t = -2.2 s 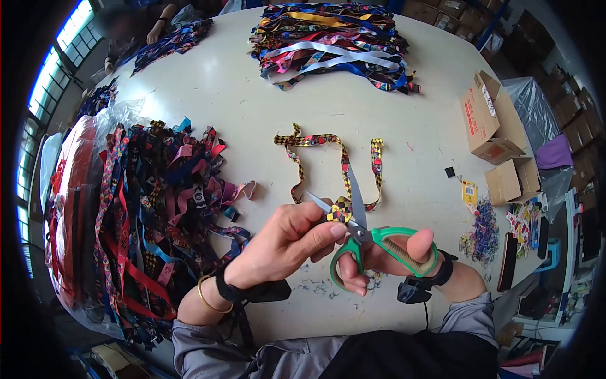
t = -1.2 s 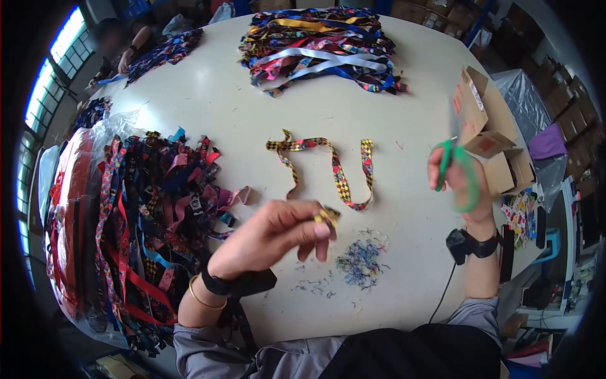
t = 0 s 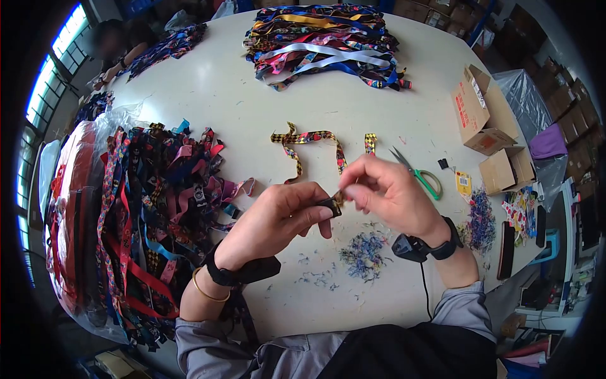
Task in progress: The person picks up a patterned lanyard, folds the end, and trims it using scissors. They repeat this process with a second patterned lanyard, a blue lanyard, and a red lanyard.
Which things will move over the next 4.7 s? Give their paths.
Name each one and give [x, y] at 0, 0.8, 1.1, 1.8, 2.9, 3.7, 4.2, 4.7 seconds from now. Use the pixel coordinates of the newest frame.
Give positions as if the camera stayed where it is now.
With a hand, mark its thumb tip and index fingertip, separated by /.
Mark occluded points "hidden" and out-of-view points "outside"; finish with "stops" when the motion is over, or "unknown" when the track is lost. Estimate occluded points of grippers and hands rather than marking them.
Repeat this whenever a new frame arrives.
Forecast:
yellow and black checkered lanyard: [324, 135] [347, 132] [335, 135] [318, 138] stops
small black plastic buckle: [329, 208] [465, 90] hidden hidden hidden hidden hidden hidden
left hand: [330, 213]/[329, 217] [327, 202]/[320, 203] [312, 198]/[308, 196] [309, 203]/[309, 190] [334, 219]/[329, 215] stops
right hand: [352, 188]/[345, 181] [469, 100]/[462, 106] [470, 100]/[457, 94] [337, 211]/[335, 194] [339, 210]/[348, 203] [339, 202]/[350, 199] [344, 210]/[348, 200] [345, 204]/[352, 195]

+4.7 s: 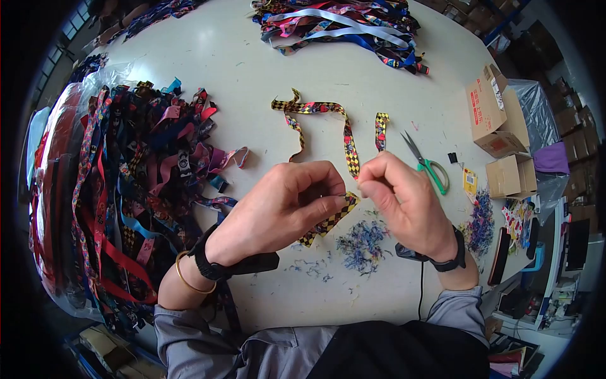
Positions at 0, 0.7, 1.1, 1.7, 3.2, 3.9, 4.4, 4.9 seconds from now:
left hand: [340, 207]/[336, 202] [339, 208]/[334, 204] [342, 205]/[338, 206] [344, 203]/[339, 202] [346, 206]/[340, 208] [339, 218]/[335, 213] [340, 221]/[339, 216] [348, 213]/[341, 214]
right hand: [358, 191]/[368, 181] [360, 188]/[373, 182] [362, 190]/[371, 184] [359, 204]/[362, 193] [365, 197]/[369, 190] [357, 197]/[360, 195] [367, 202]/[362, 196] [362, 210]/[360, 199]

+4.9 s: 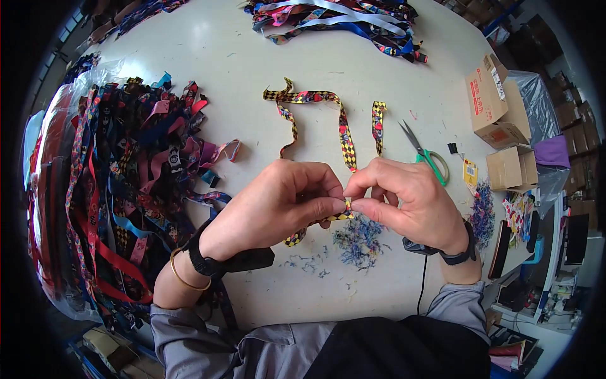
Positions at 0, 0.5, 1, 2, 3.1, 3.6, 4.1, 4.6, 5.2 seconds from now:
left hand: [343, 208]/[336, 209] [341, 211]/[335, 212] [341, 207]/[335, 208] [342, 206]/[336, 207] [342, 199]/[342, 205] [337, 195]/[336, 202] [338, 194]/[336, 200] [339, 202]/[336, 206] [281, 122]/[287, 125]
right hand: [358, 205]/[356, 193] [363, 198]/[363, 196] [372, 204]/[370, 198] [366, 207]/[364, 198] [371, 186]/[374, 184] [373, 192]/[379, 182] [371, 222]/[371, 203] [355, 195]/[359, 189] [385, 126]/[383, 114]

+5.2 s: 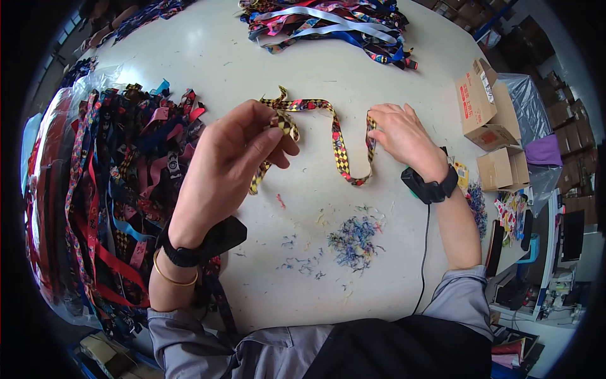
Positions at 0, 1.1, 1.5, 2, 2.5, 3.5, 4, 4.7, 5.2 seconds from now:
yellow and black checkered lanyard: [319, 104] [313, 105] [314, 105] [310, 105] [309, 116] [313, 116] stops
left hand: [279, 129]/[284, 132] [320, 175]/[335, 169] [329, 178]/[331, 183] [334, 194]/[329, 201] [339, 190]/[331, 199] [325, 167]/[338, 191] [331, 188]/[327, 191] [331, 193]/[329, 190] [336, 201]/[334, 199]
right hand: [376, 132]/[374, 120] [351, 145]/[349, 126] [347, 158]/[344, 140] [359, 173]/[359, 155] [352, 197]/[355, 183] [366, 179]/[360, 163] [370, 181]/[369, 170] [364, 202]/[371, 190] [361, 176]/[370, 172]

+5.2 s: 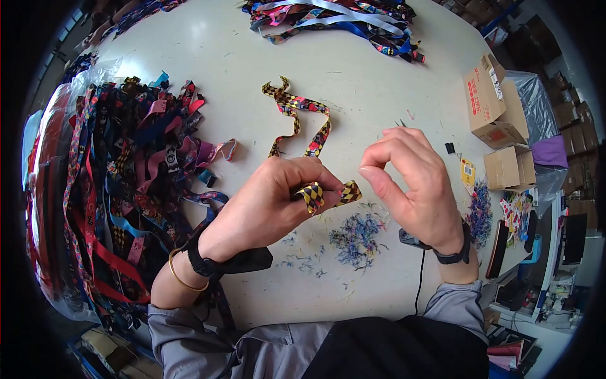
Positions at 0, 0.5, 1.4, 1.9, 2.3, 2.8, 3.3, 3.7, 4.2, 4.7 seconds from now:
right hand: [366, 173]/[376, 169] [368, 192]/[377, 177] [356, 190]/[355, 179] [352, 184]/[354, 180] [361, 182]/[376, 179] [351, 179]/[365, 175] [357, 188]/[358, 177] [369, 186]/[368, 179] [370, 190]/[378, 178] [358, 189]/[364, 186]

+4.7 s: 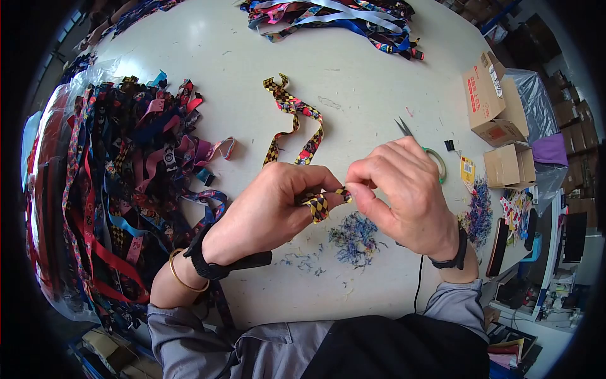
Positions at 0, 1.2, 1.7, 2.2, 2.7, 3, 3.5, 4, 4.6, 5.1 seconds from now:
yellow and black checkered lanyard: [308, 111] [302, 105] [325, 10] hidden hidden hidden hidden hidden hidden hidden
blue patterned lanyard: hidden hidden hidden hidden hidden hidden hidden [380, 54] [358, 71] [340, 60]
left hand: [342, 201]/[333, 202] [282, 95]/[289, 126] unknown
right hand: [356, 187]/[362, 184] [381, 206]/[396, 190] [418, 210]/[434, 193] [438, 226]/[454, 207] [436, 244]/[456, 220] [484, 226]/[501, 205] [410, 292]/[426, 261] [412, 301]/[432, 269] [456, 206]/[458, 171] [327, 145]/[323, 124]

